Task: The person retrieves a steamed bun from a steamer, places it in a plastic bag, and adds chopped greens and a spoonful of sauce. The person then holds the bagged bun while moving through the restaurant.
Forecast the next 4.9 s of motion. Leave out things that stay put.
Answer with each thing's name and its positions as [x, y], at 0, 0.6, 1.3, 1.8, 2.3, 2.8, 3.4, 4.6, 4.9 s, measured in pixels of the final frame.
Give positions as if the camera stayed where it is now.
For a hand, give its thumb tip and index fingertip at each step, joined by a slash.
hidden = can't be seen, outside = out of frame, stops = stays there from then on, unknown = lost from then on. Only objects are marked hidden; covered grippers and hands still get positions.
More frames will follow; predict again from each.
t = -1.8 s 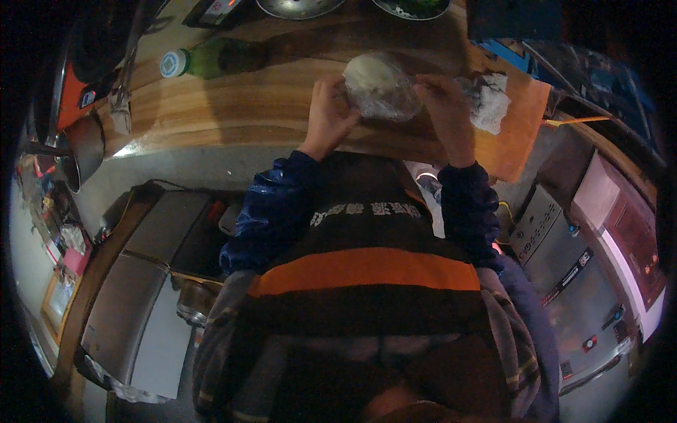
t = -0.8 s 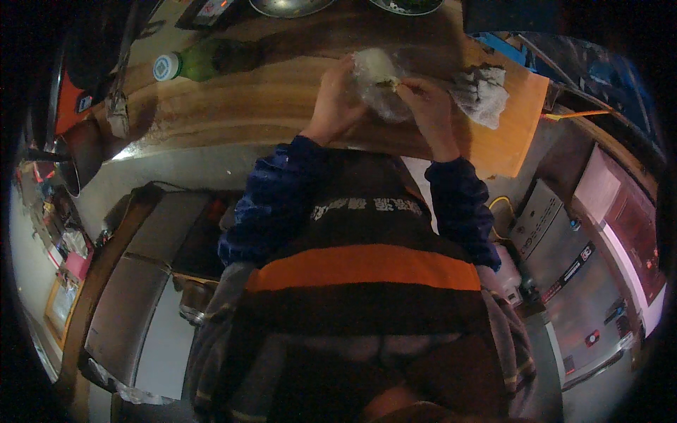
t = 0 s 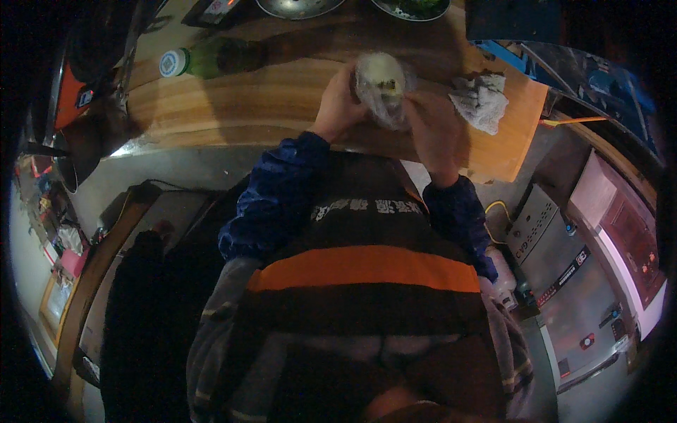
white steamed bun: [379, 74] [382, 74] [388, 70] [371, 77] [391, 129] [398, 119] [438, 115] [351, 123] [363, 140]
clear plastic bag: [385, 99] [389, 102] [390, 87] [371, 109] [406, 138] [415, 113] [429, 110] [360, 130] [363, 136]
left hand: [374, 100]/[360, 64] [355, 82]/[348, 66] [354, 71]/[364, 66] [374, 97]/[352, 57] [381, 155]/[362, 99] [403, 160]/[377, 84] [386, 162]/[397, 121] [385, 169]/[388, 108] [407, 187]/[402, 104]
right hand: [409, 102]/[410, 92] [463, 186]/[472, 154] [400, 110]/[412, 85] [476, 92]/[435, 65] [475, 76]/[453, 52] [478, 88]/[470, 51] [421, 187]/[430, 105] [434, 182]/[472, 159] [433, 173]/[465, 154]

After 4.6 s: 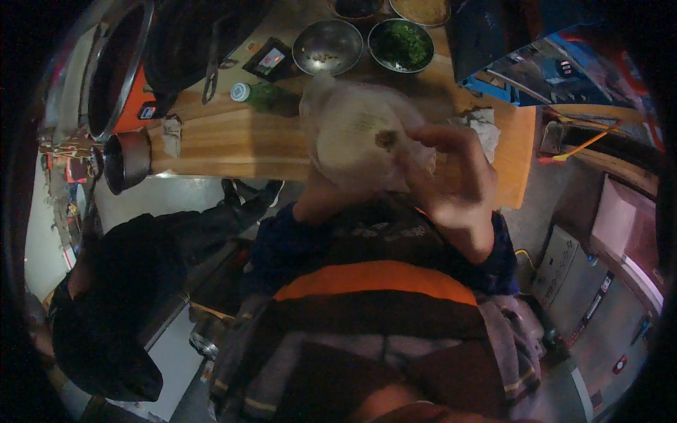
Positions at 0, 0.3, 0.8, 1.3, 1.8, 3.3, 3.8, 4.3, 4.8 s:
white steamed bun: [358, 137] [362, 140] [360, 131] [309, 144] [299, 147] [378, 148] [387, 126] [462, 161] [411, 147]
clear plastic bag: [362, 137] [362, 138] [365, 136] [313, 140] [301, 141] [375, 149] [418, 141] [511, 177] [461, 161]
left hand: [383, 168]/[383, 127] [399, 178]/[389, 120] [392, 165]/[377, 106] [312, 160]/[297, 113] [301, 166]/[286, 122] [383, 160]/[385, 136] [396, 152]/[395, 136] [474, 175]/[469, 160] [434, 173]/[429, 158]
right hand: [412, 162]/[430, 136] [409, 154]/[423, 132] [425, 136]/[445, 110] [390, 298]/[378, 293] [422, 145]/[419, 123] [397, 186]/[397, 141] [468, 165]/[462, 147] [552, 202]/[550, 198] [519, 170]/[512, 158]

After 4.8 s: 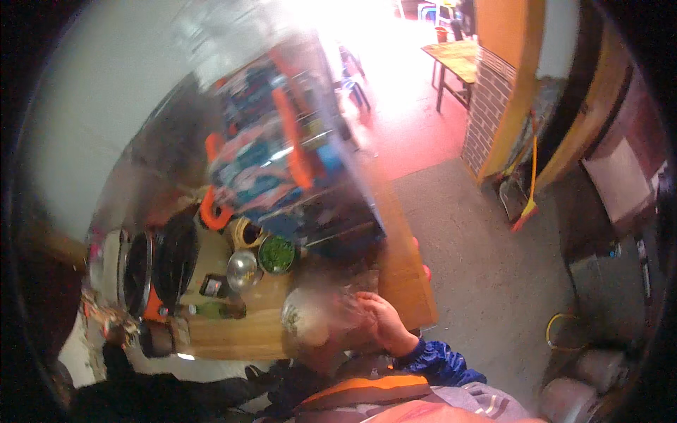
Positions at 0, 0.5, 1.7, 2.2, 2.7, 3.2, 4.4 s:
white steamed bun: [310, 317] [252, 324] [299, 320] [308, 318] [306, 319] [315, 311] [263, 319]
clear plastic bag: [326, 315] [250, 326] [299, 323] [304, 323] [300, 324] [306, 326] [265, 321]
left hand: [335, 329]/[335, 319] [281, 338]/[272, 325] [293, 328]/[299, 330] [294, 327]/[304, 323] [292, 328]/[299, 325] [291, 331]/[295, 326] [250, 322]/[262, 308]
right hand: [365, 298]/[359, 291] [246, 347]/[247, 310] [300, 334]/[308, 308] [305, 327]/[318, 306] [301, 331]/[316, 302] [317, 318]/[321, 299] [256, 323]/[251, 303]

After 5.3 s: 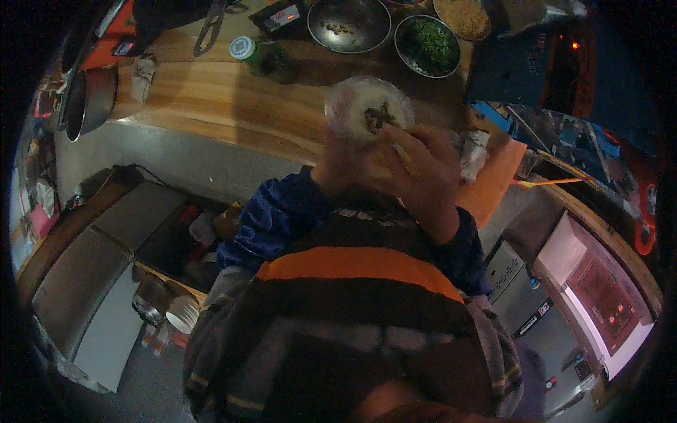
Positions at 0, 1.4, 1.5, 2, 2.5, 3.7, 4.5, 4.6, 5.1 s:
white steamed bun: [372, 113] [352, 112] [352, 109] [361, 93] [371, 94] [369, 102] [391, 75] stops
clear plastic bag: [367, 111] [356, 119] [354, 116] [362, 95] [364, 93] [368, 99] [382, 74] stops
pinch of chopped greens: hidden hidden hidden hidden hidden [433, 50] [397, 75] [398, 78] [394, 82]
left hand: [388, 138]/[371, 94] [362, 132]/[342, 94] [366, 127]/[341, 89] [371, 102]/[358, 73] [392, 103]/[372, 67] [387, 125]/[364, 78] [416, 89]/[406, 58] [419, 90]/[411, 59] [415, 95]/[405, 62]
right hand: [386, 155]/[392, 136] [449, 47]/[456, 41] [436, 49]/[446, 40] [427, 41]/[434, 32] [400, 91]/[396, 71] [432, 53]/[439, 49] [424, 85]/[416, 67] [420, 85]/[407, 67] [411, 83]/[401, 69]

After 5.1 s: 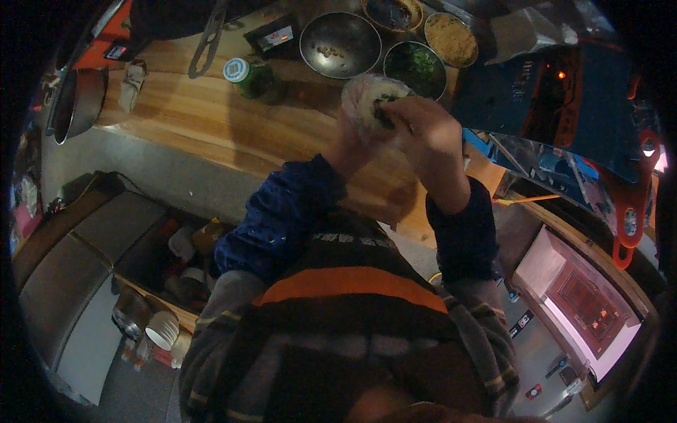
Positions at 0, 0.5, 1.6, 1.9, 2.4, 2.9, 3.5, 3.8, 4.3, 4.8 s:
white steamed bun: [381, 107] [359, 109] [371, 107] [369, 107] [364, 102] [365, 94] [348, 106] [346, 105] [348, 103] [348, 99]
clear plastic bag: [372, 106] [358, 111] [364, 107] [362, 108] [360, 102] [361, 96] [348, 106] [345, 104] [348, 102] [348, 98]
metal sauce spoon: hidden hidden hidden hidden hidden [396, 13] [404, 14] [403, 18] [411, 13] [407, 22]
pinch of chopped greens: [383, 112] [361, 110] [376, 110] [374, 112] [369, 104] [369, 97] [351, 109] [349, 109] [351, 107] [350, 103]
left hand: [401, 124]/[394, 91] [352, 105]/[360, 86] [394, 119]/[382, 91] [392, 113]/[386, 94] [391, 115]/[376, 85] [390, 111]/[369, 74] [374, 123]/[347, 85] [373, 121]/[346, 82] [368, 120]/[349, 84] [372, 118]/[351, 77]
right hand: [399, 114]/[391, 100] [422, 80]/[427, 68] [397, 118]/[388, 103] [391, 120]/[384, 108] [387, 111]/[384, 98] [407, 84]/[415, 76] [420, 19]/[418, 20] [416, 25]/[413, 23] [424, 28]/[421, 24] [430, 28]/[423, 26]

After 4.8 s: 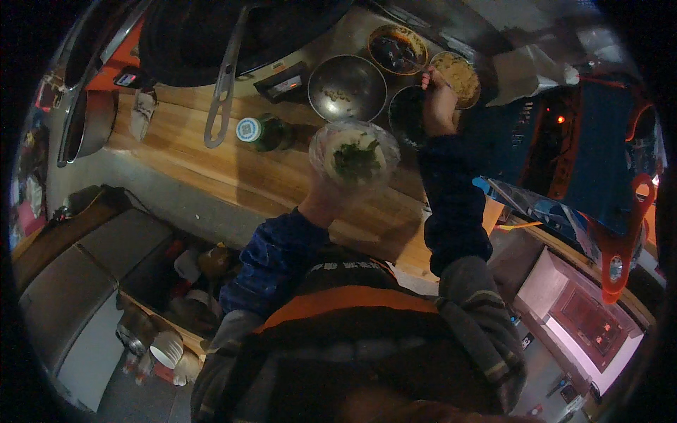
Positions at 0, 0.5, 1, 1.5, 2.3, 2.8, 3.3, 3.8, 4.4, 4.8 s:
white steamed bun: [354, 157] [351, 159] [357, 153] [356, 148] stops
pinch of chopped greens: [357, 161] [355, 163] [359, 156] [358, 149] [359, 151] [359, 151] [358, 149] stops
left hand: [377, 175]/[358, 135] [378, 182]/[354, 135] [380, 171]/[358, 133] [382, 171]/[358, 126] [338, 146]/[358, 127] [370, 156]/[361, 128] [383, 163]/[361, 125] [352, 138]/[360, 123] [321, 132]/[353, 123] [327, 135]/[359, 123]

